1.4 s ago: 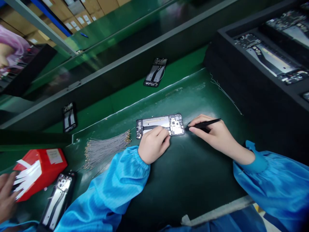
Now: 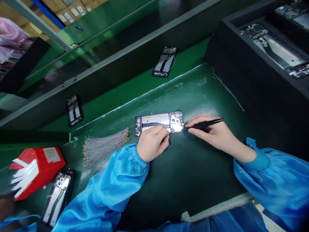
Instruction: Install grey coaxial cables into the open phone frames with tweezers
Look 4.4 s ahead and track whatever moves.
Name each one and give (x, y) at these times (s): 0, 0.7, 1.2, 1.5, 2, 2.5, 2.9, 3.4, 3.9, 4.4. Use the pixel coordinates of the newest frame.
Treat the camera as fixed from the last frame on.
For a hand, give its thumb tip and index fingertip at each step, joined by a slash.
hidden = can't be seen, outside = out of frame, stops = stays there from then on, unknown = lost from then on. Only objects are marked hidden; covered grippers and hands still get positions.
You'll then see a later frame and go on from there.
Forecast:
black tweezers: (205, 124) (202, 123) (182, 122) (183, 121) (181, 119) (183, 119) (182, 121) (179, 120) (181, 119) (177, 119)
grey coaxial cable: (177, 131) (175, 129) hidden hidden hidden hidden hidden hidden (132, 127) (132, 126)
left hand: (168, 136)/(168, 138) (170, 133)/(171, 133) (169, 131)/(175, 127) (169, 137)/(178, 134) (170, 138)/(178, 133) (170, 136)/(178, 133) (170, 137)/(179, 133) (172, 139)/(179, 134) (165, 135)/(174, 133) (165, 136)/(173, 134)
right hand: (189, 130)/(187, 128) (187, 126)/(181, 123) (182, 127)/(173, 120) (182, 128)/(173, 120) (181, 127)/(172, 120) (181, 129)/(173, 120) (182, 129)/(174, 121) (181, 128)/(173, 120) stops

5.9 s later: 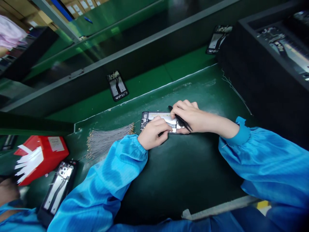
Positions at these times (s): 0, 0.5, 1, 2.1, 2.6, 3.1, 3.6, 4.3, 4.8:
black tweezers: (181, 119) (177, 121) (178, 120) (177, 111) (173, 120) (165, 117) (170, 120) (168, 119) (168, 127)
open phone frame: (164, 123) (162, 123) (165, 124) (174, 63) stops
open phone frame: (117, 86) (117, 86) (117, 86) (171, 122) (177, 121) (181, 121) stops
grey coaxial cable: hidden hidden hidden hidden (154, 133) (154, 126) (154, 128) stops
left hand: (168, 131)/(173, 133) (167, 130)/(171, 133) (164, 125)/(168, 126) (162, 135)/(167, 127) (154, 139)/(152, 140) (152, 130)/(153, 133) stops
right hand: (176, 129)/(174, 120) (177, 129)/(172, 120) (173, 128)/(172, 118) (174, 113)/(171, 108) (170, 133)/(167, 119) (157, 124)/(157, 124) (162, 126)/(160, 125) (161, 125)/(159, 124) (161, 129)/(158, 130)

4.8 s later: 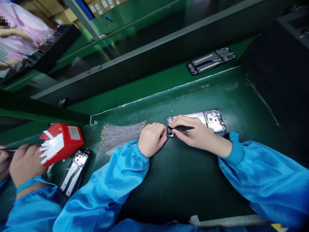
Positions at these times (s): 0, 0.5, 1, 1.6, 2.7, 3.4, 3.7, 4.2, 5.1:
black tweezers: (182, 128) (243, 108) (235, 133) (232, 134) (218, 126) (207, 127) (203, 125) (203, 123) (199, 123)
open phone frame: (196, 124) (195, 124) (179, 126) (176, 127) stops
grey coaxial cable: (167, 128) (172, 136) (197, 139) (201, 138) (196, 132) hidden hidden hidden hidden
left hand: (165, 132)/(165, 134) (166, 139)/(167, 139) (186, 143)/(184, 142) (193, 140)/(190, 141) (192, 135)/(192, 135) (191, 143)/(200, 141) (191, 144)/(200, 141) (184, 138)/(193, 139) (183, 139)/(192, 139)
right hand: (175, 130)/(172, 130) (224, 111)/(222, 111) (219, 135)/(215, 133) (216, 137)/(213, 135) (209, 132)/(201, 125) (205, 135)/(194, 124) (203, 135)/(193, 124) (203, 135)/(194, 123) (198, 135)/(191, 123)

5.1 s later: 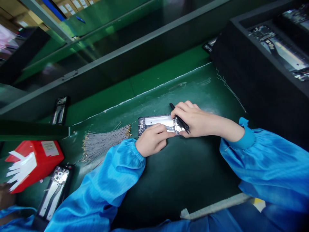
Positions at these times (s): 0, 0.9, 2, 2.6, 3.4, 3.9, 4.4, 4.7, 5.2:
black tweezers: (180, 119) (174, 120) (175, 120) (172, 123) (177, 105) (166, 122) (165, 122) (169, 120) (165, 123)
open phone frame: (161, 126) (161, 126) (161, 126) (161, 127) (173, 59) stops
open phone frame: (60, 111) (60, 111) (60, 111) (60, 111) (111, 88) (172, 121) (171, 121) (176, 122) (178, 123)
grey coaxial cable: hidden hidden hidden hidden hidden hidden (129, 127) (153, 128) (150, 128)
left hand: (167, 137)/(176, 136) (167, 137)/(174, 139) (166, 137)/(170, 140) (134, 118)/(137, 115) (113, 102)/(100, 90) (140, 141)/(140, 134) (135, 140)/(134, 141) (151, 133)/(153, 134) (149, 131)/(150, 133)
right hand: (181, 131)/(174, 120) (177, 129)/(172, 121) (177, 130)/(171, 122) (171, 136)/(168, 122) (171, 109)/(169, 102) (162, 134)/(159, 120) (161, 136)/(160, 121) (162, 132)/(161, 117) (156, 125)/(152, 127)

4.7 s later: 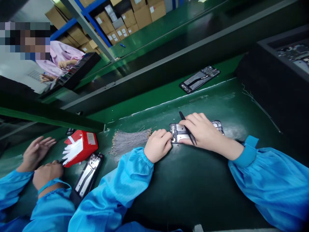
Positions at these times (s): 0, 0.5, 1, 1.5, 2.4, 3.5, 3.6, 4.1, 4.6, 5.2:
black tweezers: (188, 129) (184, 131) (183, 129) (184, 130) (176, 136) (234, 135) (233, 135) (232, 136) (230, 140) (220, 132)
open phone frame: (196, 132) (197, 133) (197, 133) (197, 133) (197, 133) (181, 135) stops
grey coaxial cable: (171, 135) (170, 134) (170, 134) (170, 135) (169, 137) (200, 143) (200, 142) (201, 143) (200, 143) (200, 137)
left hand: (170, 139)/(171, 141) (168, 137)/(169, 139) (168, 136)/(168, 139) (169, 137)/(168, 140) (168, 138)/(168, 139) (191, 146)/(191, 147) (190, 146)/(190, 148) (191, 147)/(190, 149) (191, 147)/(190, 149) (194, 144)/(195, 144)
right hand: (180, 139)/(180, 126) (176, 132)/(172, 133) (175, 132)/(173, 131) (174, 134)/(174, 133) (171, 136)/(171, 138) (217, 140)/(215, 137) (216, 140)/(214, 137) (215, 140)/(212, 138) (214, 143)/(211, 141) (210, 136)/(202, 133)

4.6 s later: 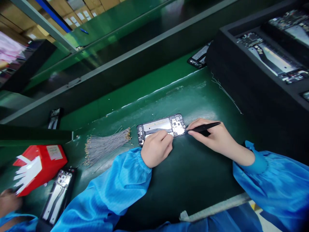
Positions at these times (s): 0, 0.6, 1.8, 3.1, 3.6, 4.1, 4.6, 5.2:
black tweezers: (203, 128) (194, 122) (179, 120) (178, 120) (177, 120) (173, 122) (174, 122) (171, 122)
left hand: (171, 140)/(171, 142) (174, 137)/(175, 137) (175, 141)/(182, 137) (167, 139)/(176, 138) (166, 140)/(173, 141) (166, 139)/(173, 141) (165, 135)/(168, 137) (165, 139)/(170, 142)
right hand: (191, 133)/(188, 131) (186, 127)/(179, 125) (183, 129)/(175, 125) (178, 131)/(173, 123) (176, 132)/(172, 122) (174, 131)/(170, 124) (172, 133)/(170, 125) (174, 134)/(168, 124)

